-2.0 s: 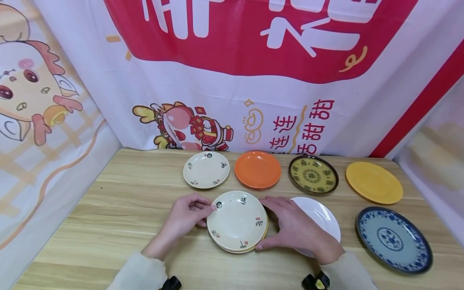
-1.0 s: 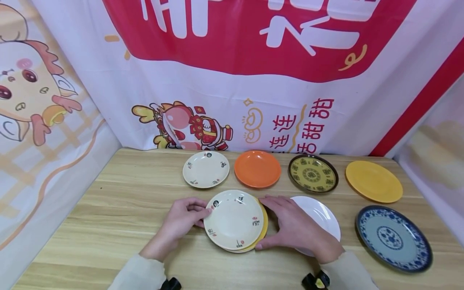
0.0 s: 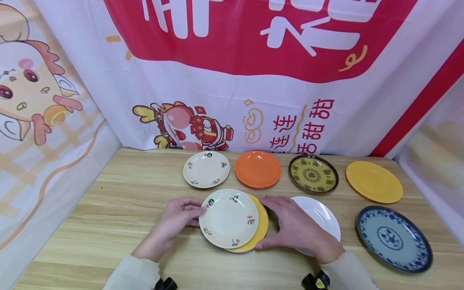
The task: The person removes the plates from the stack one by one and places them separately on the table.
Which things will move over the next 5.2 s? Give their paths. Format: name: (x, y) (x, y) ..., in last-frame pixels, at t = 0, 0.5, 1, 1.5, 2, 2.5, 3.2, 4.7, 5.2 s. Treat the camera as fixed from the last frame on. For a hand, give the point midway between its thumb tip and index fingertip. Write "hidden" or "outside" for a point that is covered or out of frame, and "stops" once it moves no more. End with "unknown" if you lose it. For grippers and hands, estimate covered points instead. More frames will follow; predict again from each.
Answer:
cream plate with floral pattern: (229, 218) (228, 218) (228, 217) (225, 215) (216, 212) (202, 212) (182, 215) (170, 220) (169, 221)
left hand: (203, 207) (202, 207) (201, 207) (198, 205) (188, 203) (175, 206) (158, 211) (146, 216) (144, 215)

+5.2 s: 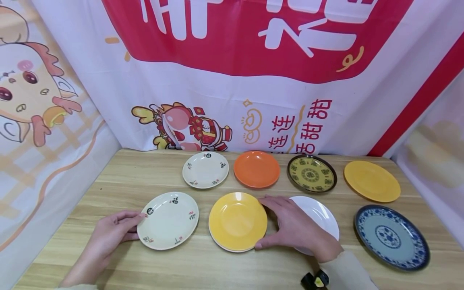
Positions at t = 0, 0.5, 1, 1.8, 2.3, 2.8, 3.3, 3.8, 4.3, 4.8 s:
left hand: (144, 216) (140, 214) (142, 214) (136, 201) (175, 200) (202, 196) (217, 195) (218, 196) (220, 201) (219, 200)

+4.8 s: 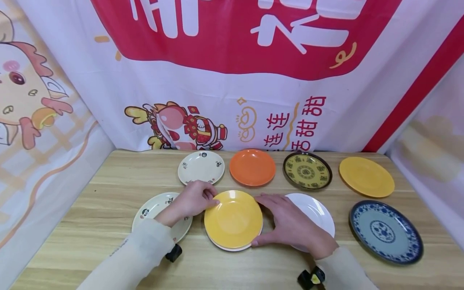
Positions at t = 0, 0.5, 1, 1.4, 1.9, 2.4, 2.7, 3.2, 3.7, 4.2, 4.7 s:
small yellow plate: (233, 219) (230, 216) (228, 213) (225, 213) (223, 208) (213, 204) (204, 204) (187, 198) (178, 193) (163, 186) (151, 180)
left hand: (214, 200) (210, 193) (205, 194) (202, 194) (198, 191) (187, 188) (178, 188) (162, 187) (152, 186) (136, 182) (124, 182)

